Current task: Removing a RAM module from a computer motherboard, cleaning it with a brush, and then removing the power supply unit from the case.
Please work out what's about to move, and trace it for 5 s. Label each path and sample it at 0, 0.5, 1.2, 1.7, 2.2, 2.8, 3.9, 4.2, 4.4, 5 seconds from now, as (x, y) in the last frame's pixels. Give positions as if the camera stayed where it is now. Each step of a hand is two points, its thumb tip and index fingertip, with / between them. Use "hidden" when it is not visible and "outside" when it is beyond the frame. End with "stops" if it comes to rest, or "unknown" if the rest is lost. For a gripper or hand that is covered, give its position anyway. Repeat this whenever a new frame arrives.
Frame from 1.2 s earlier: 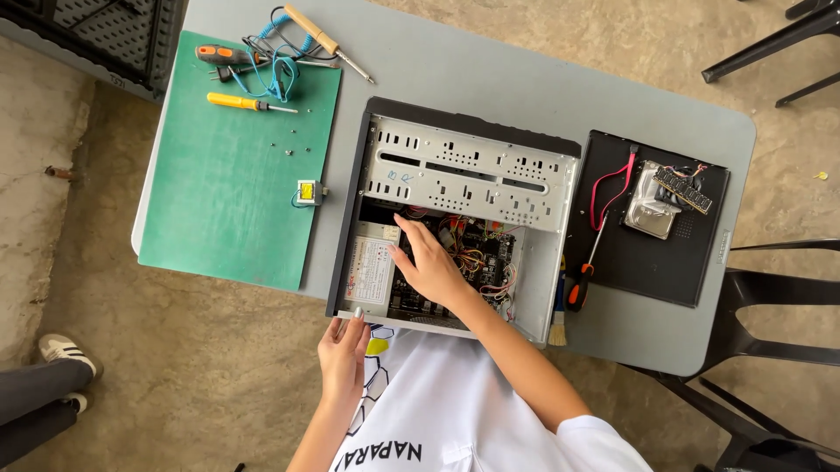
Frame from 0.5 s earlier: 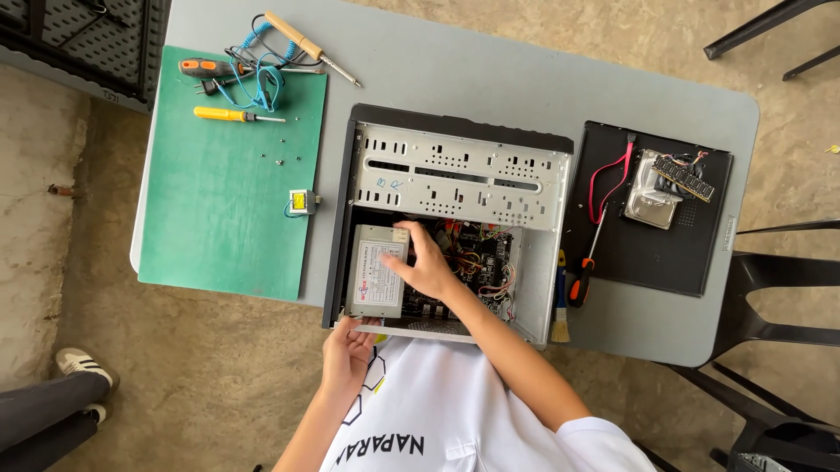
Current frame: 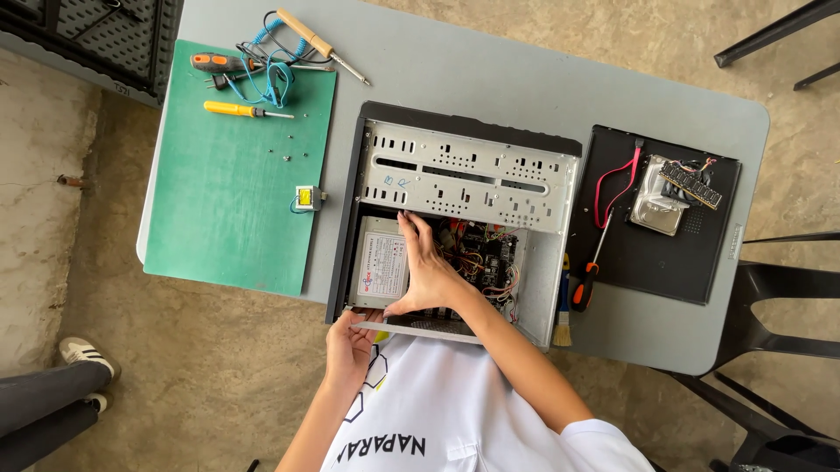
grey metal power supply unit with cables: (385, 266) (383, 266) (380, 261) (383, 257) (382, 261) (393, 271) (424, 278) (441, 270) (450, 245) (435, 218)
left hand: (362, 319)/(363, 313) (365, 316)/(350, 317) (391, 286)/(348, 272) (409, 301)/(352, 258) (403, 297)/(357, 260) (322, 290)/(317, 270) (316, 285)/(324, 264) (334, 281)/(338, 250) (402, 289)/(360, 214) (425, 253)/(438, 235)
right hand: (383, 318)/(401, 215) (381, 316)/(379, 216) (393, 310)/(385, 222) (416, 279)/(395, 216) (388, 250)/(358, 247) (398, 259)/(375, 253) (464, 290)/(460, 238) (477, 295)/(503, 224) (482, 291)/(523, 213) (466, 276)/(509, 197)

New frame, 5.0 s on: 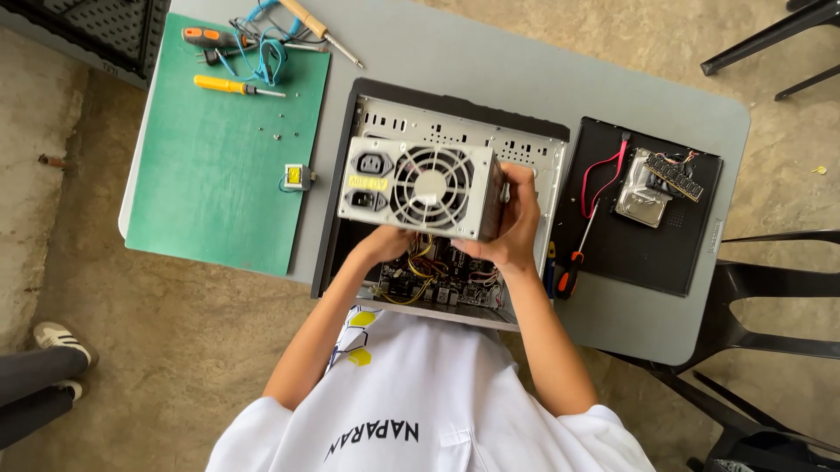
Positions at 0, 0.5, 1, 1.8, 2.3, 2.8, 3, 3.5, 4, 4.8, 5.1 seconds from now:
grey metal power supply unit with cables: (421, 187) (403, 240) (373, 236) (364, 246) (330, 267) (241, 261) (221, 271) (254, 265) (263, 259) (400, 180) (416, 141)
left hand: (412, 237)/(426, 220) (372, 290)/(344, 199) (356, 289)/(309, 236) (352, 302)/(299, 251) (312, 333)/(275, 276) (279, 331)/(265, 287) (280, 329)/(268, 288) (272, 327)/(262, 290) (271, 330)/(263, 297) (377, 211)/(380, 197) (403, 180)/(387, 152)
right hand: (450, 245)/(493, 169) (421, 275)/(448, 196) (486, 238)/(479, 226) (430, 227)/(440, 218) (449, 231)/(439, 222) (489, 245)/(483, 226) (458, 259)/(461, 226) (478, 240)/(485, 240) (468, 229)/(464, 219) (595, 245)/(575, 255) (635, 247)/(611, 253)

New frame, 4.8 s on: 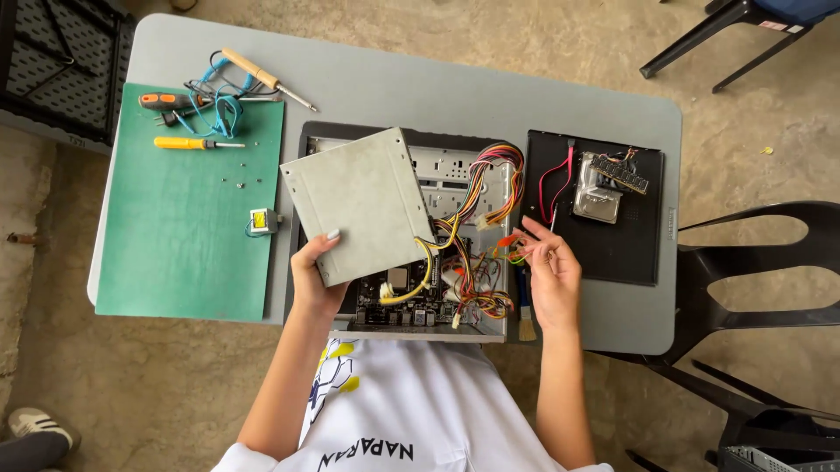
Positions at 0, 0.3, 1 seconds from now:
grey metal power supply unit with cables: (357, 206) (360, 167) (408, 159)
left hand: (337, 238)/(340, 224) (352, 205)/(335, 180) (392, 216)/(346, 167)
right hand: (544, 243)/(529, 255) (584, 241)/(565, 250) (578, 247)/(563, 252)

